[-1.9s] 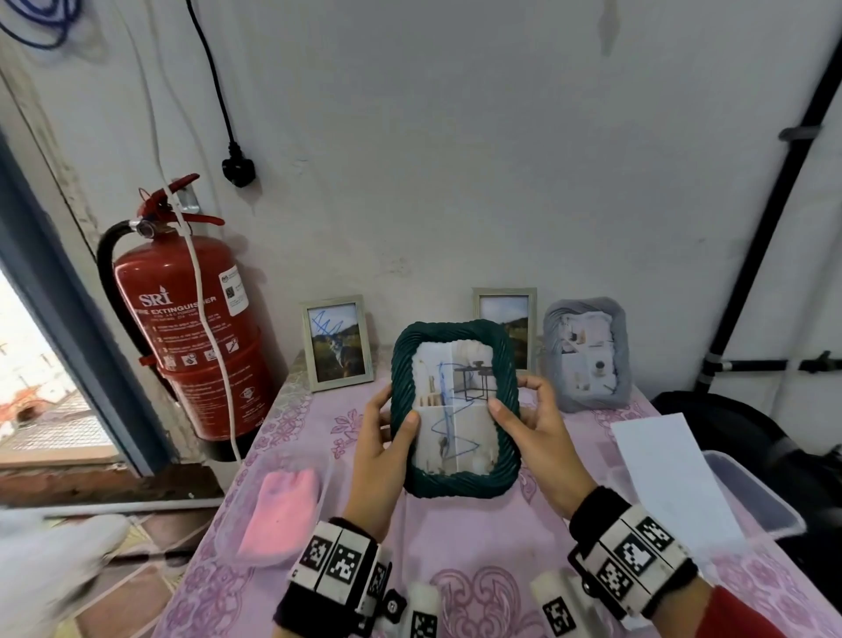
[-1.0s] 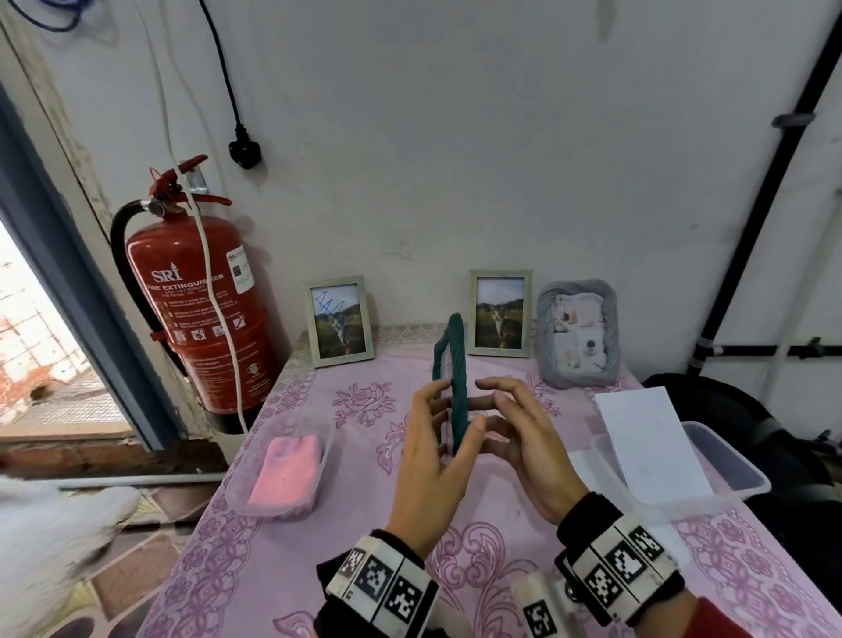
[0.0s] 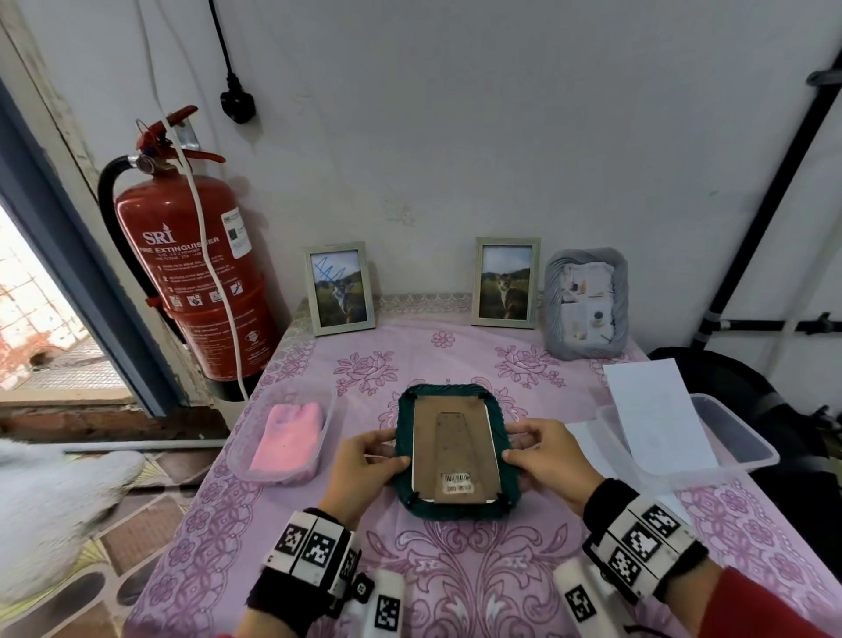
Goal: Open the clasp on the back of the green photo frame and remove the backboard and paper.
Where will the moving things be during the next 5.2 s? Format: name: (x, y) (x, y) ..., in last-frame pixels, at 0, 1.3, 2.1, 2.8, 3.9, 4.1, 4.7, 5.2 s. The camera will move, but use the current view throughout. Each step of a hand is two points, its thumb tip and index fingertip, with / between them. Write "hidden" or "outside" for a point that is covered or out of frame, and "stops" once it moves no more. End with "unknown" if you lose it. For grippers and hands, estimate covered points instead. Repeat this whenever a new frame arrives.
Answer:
green photo frame: (454, 450) (453, 470) stops
brown backboard: (454, 449) (452, 463) (453, 463) (452, 466) (452, 468) (454, 469) (455, 469) (447, 464)
left hand: (404, 458)/(400, 430) (419, 406)/(407, 407) (407, 408)/(407, 409) (417, 504)/(404, 455) (410, 503)/(409, 457) (409, 502)/(411, 456) (444, 481)/(429, 480) (446, 487)/(427, 474)
right hand: (504, 453)/(501, 428) (474, 412)/(486, 407) (486, 414)/(487, 408) (493, 510)/(498, 454) (494, 507)/(495, 449) (497, 505)/(501, 449) (498, 492)/(492, 455) (497, 486)/(488, 464)

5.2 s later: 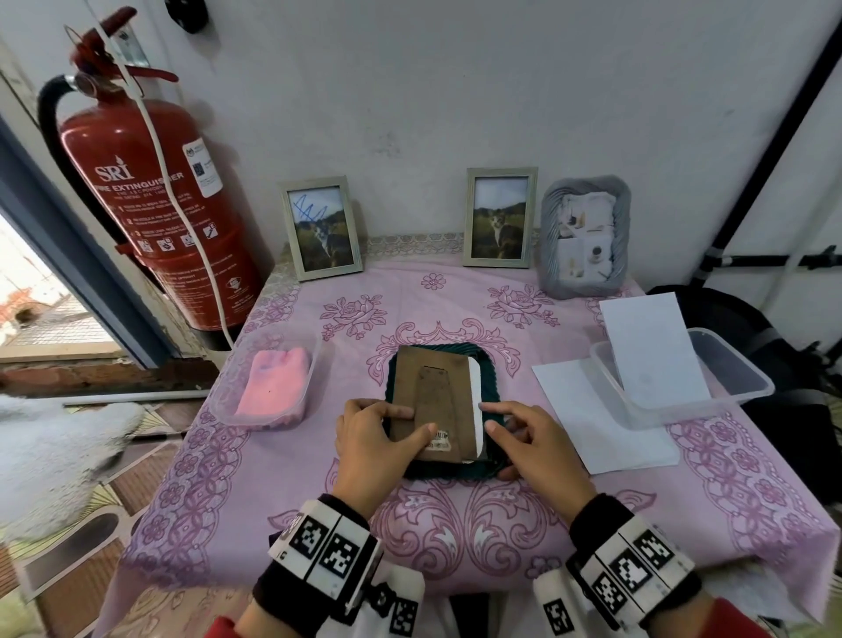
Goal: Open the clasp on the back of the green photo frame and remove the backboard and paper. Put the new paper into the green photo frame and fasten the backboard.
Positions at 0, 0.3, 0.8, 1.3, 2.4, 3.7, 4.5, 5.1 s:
green photo frame: (445, 410) (448, 411) (440, 413) (439, 413) (452, 414) (457, 413) (454, 394) (454, 394)
brown backboard: (434, 404) (415, 405) (349, 413) (344, 414) stops
rounded paper with furniture print: (476, 405) (476, 405) (476, 405) (476, 405) (412, 386) (409, 383) (553, 386) (589, 411)
left hand: (435, 427)/(416, 414) (406, 424)/(381, 391) (356, 436)/(315, 406) (373, 431)/(352, 404) (379, 402)/(370, 396) (374, 395)/(370, 393) (529, 408)/(510, 393) (567, 415)/(541, 382)
right hand: (487, 424)/(478, 403) (483, 427)/(479, 406) (482, 428)/(478, 406) (482, 428)/(478, 405) (482, 432)/(480, 401) (479, 425)/(484, 397) (622, 396)/(614, 370) (606, 377)/(605, 369)

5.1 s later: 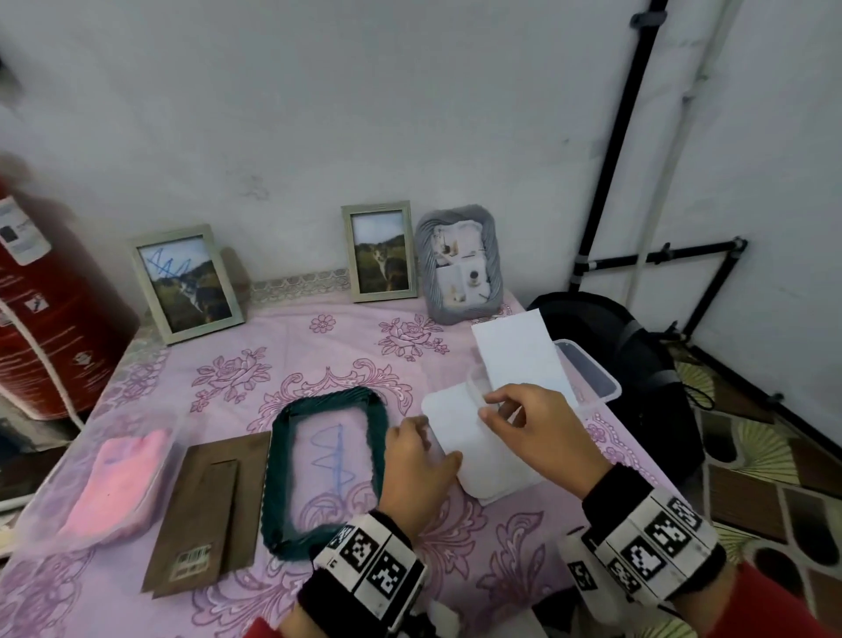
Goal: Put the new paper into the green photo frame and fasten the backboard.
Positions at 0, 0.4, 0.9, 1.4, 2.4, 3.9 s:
rounded paper with furniture print: (474, 441) (449, 419) stops
rounded paper with collage print: hidden hidden (539, 353) (540, 365) (456, 315) (333, 458)
rectangular white paper: (522, 358) (521, 371) (504, 366) (477, 319) (520, 366) (520, 366)
left hand: (456, 448)/(430, 417) (470, 352)/(458, 335) (485, 342)/(475, 328) (458, 308)/(453, 301) (380, 282)/(402, 279) (296, 456)/(281, 399)
right hand: (482, 406)/(483, 396) (549, 340)/(550, 314) (544, 330)/(548, 311) (559, 321)/(557, 305) (492, 263)/(488, 243) (348, 437)/(353, 380)

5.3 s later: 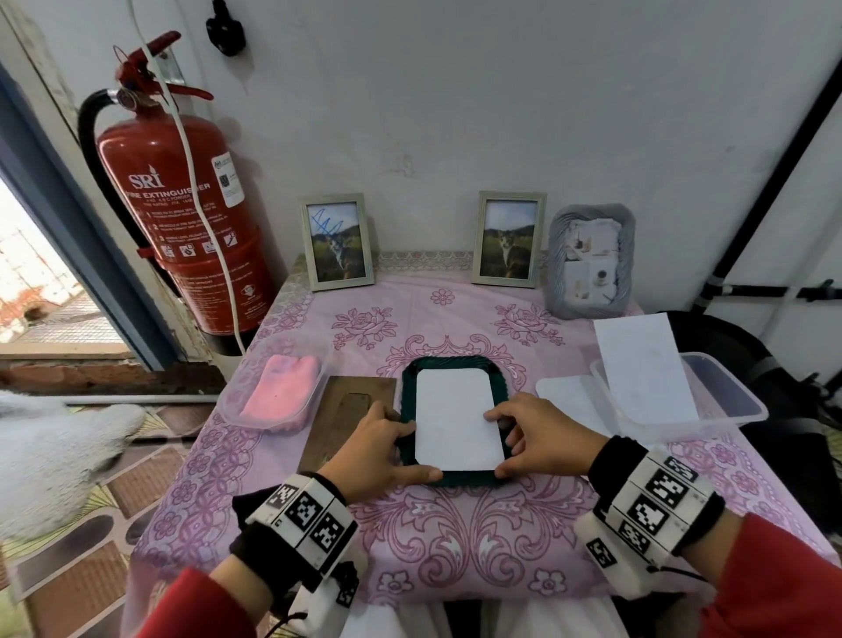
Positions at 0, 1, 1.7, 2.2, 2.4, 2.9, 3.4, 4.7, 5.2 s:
brown backboard: (346, 420) (346, 420) (355, 426) (367, 414) (367, 381) (443, 407) (458, 413) (460, 418) (460, 421)
rounded paper with collage print: (457, 420) (459, 418) (459, 418) (459, 419) (458, 418) (487, 419) (487, 419) hidden hidden
left hand: (441, 474)/(434, 428) (440, 467)/(429, 428) (369, 444)/(330, 425) (341, 400)/(330, 373) (334, 372)/(331, 341) (411, 402)/(406, 379) (431, 411)/(419, 388) (416, 394)/(403, 383) (429, 391)/(406, 367)
right hand: (490, 474)/(481, 408) (485, 468)/(482, 410) (484, 470)/(482, 411) (485, 468)/(482, 410) (485, 469)/(483, 410) (492, 442)/(489, 394) (486, 434)/(488, 394) (504, 394)/(500, 395) (478, 395)/(494, 370)

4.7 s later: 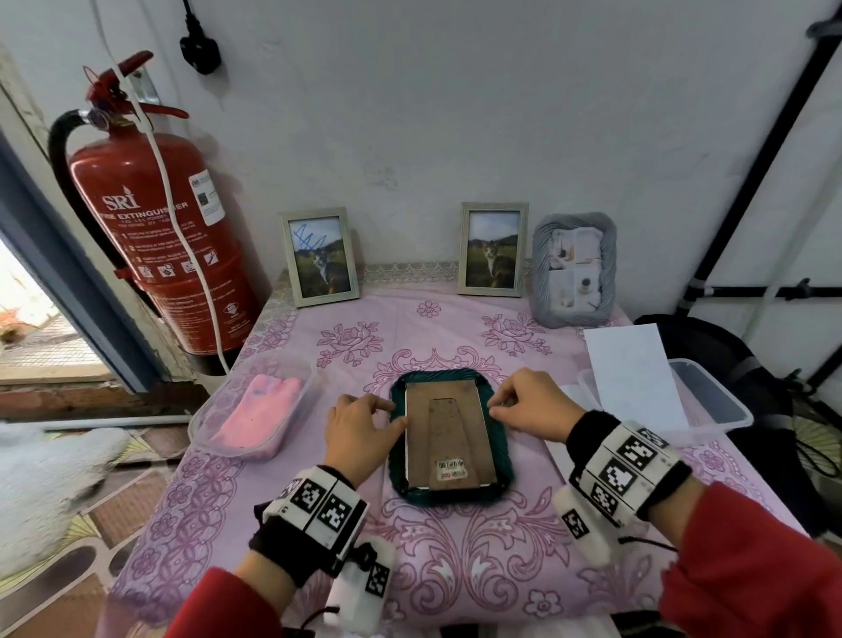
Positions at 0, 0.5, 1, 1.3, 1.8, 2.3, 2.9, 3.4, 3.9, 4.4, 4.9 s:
left hand: (404, 412)/(390, 400) (417, 407)/(393, 383) (417, 412)/(398, 387) (415, 411)/(397, 385) (415, 410)/(400, 383) (415, 412)/(400, 386) (420, 445)/(405, 433) (441, 487)/(403, 471) (441, 491)/(404, 480) (439, 490)/(411, 483) (436, 492)/(411, 481)
right hand: (492, 408)/(489, 409) (467, 409)/(482, 382) (466, 410)/(484, 384) (466, 408)/(479, 383) (466, 408)/(478, 379) (469, 407)/(477, 381) (489, 440)/(483, 432) (483, 482)/(479, 454) (496, 485)/(476, 466) (487, 483)/(475, 469) (488, 485)/(473, 470)

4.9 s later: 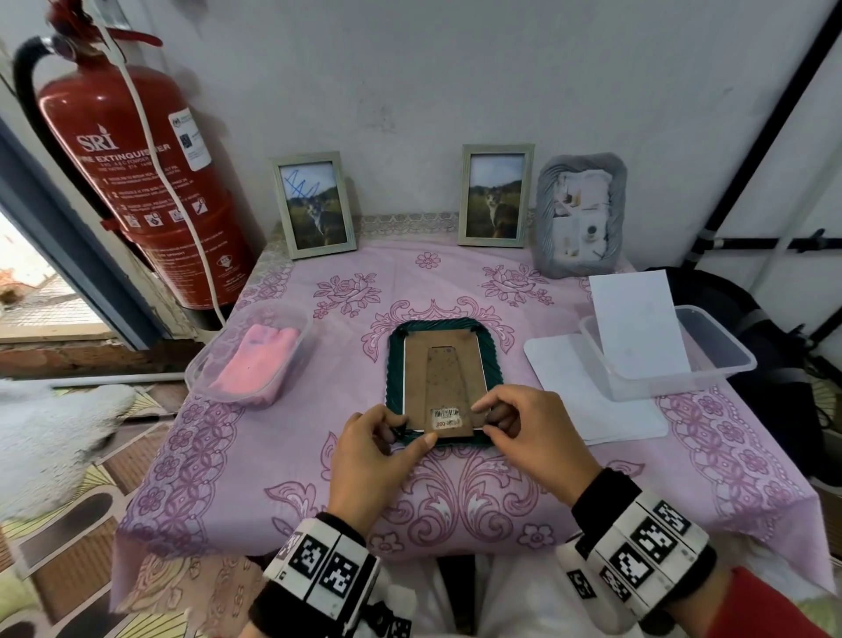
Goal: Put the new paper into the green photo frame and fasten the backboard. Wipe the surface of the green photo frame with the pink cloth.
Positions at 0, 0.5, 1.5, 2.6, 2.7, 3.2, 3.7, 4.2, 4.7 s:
green photo frame: (445, 381) (443, 381) (442, 382) (465, 259) (465, 267) (443, 319) (432, 356) (431, 371) (432, 371)
rounded paper with collage print: hidden hidden hidden (459, 249) (461, 262) (442, 316) (432, 353) (431, 366) (432, 366)
left hand: (434, 435)/(409, 425) (398, 432)/(400, 431) (397, 420)/(387, 401) (469, 342)/(467, 301) (443, 322)/(437, 286) (390, 318)/(381, 281) (396, 361)/(383, 319) (394, 369)/(389, 339) (278, 325)/(275, 311)
right hand: (486, 429)/(471, 414) (492, 427)/(477, 402) (459, 415)/(460, 397) (484, 255)/(491, 240) (498, 256)/(505, 241) (499, 292)/(493, 275) (465, 365)/(471, 323) (463, 377)/(473, 332) (468, 381)/(471, 337)

